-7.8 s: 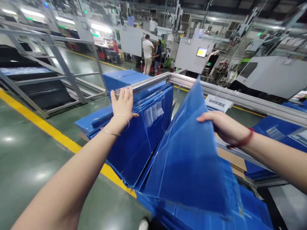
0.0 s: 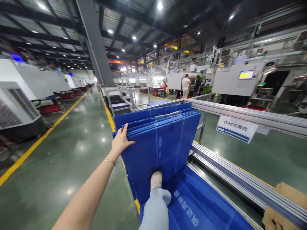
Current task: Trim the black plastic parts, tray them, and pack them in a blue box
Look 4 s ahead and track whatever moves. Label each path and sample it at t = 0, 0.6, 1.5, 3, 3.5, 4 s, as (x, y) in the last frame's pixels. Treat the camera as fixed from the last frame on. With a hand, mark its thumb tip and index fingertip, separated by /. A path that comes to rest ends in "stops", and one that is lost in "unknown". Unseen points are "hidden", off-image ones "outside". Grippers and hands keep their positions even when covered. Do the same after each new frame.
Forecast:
bunch of flattened blue boxes: (161, 150) (155, 137) (150, 136) (149, 149) (149, 152) (148, 142)
left hand: (134, 140)/(126, 123) (138, 142)/(130, 124) (129, 173)/(130, 169) (128, 164)/(128, 162) (129, 164)/(131, 167) (127, 163)/(129, 166)
right hand: (210, 217)/(213, 204) (141, 128)/(143, 122) (145, 131)/(144, 125) unknown

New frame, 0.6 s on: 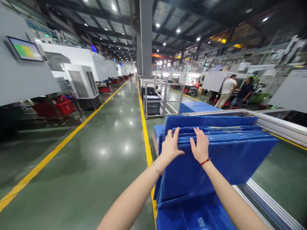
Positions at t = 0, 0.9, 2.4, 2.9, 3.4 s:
bunch of flattened blue boxes: (213, 160) (200, 151) (202, 172) (201, 176) (203, 162)
left hand: (184, 154)/(179, 128) (162, 180)/(163, 175) (168, 175)/(168, 172) (168, 175)/(169, 178) (167, 173)/(167, 176)
right hand: (194, 140)/(195, 131) (202, 147)/(198, 137) unknown

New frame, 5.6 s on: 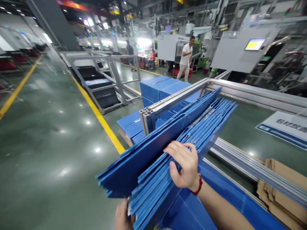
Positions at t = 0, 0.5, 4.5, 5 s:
bunch of flattened blue boxes: (180, 157) (184, 154) hidden (166, 194)
bunch of flattened blue boxes: (206, 204) (206, 204) hidden outside
right hand: (170, 159)/(162, 151) (167, 151)/(159, 146) unknown

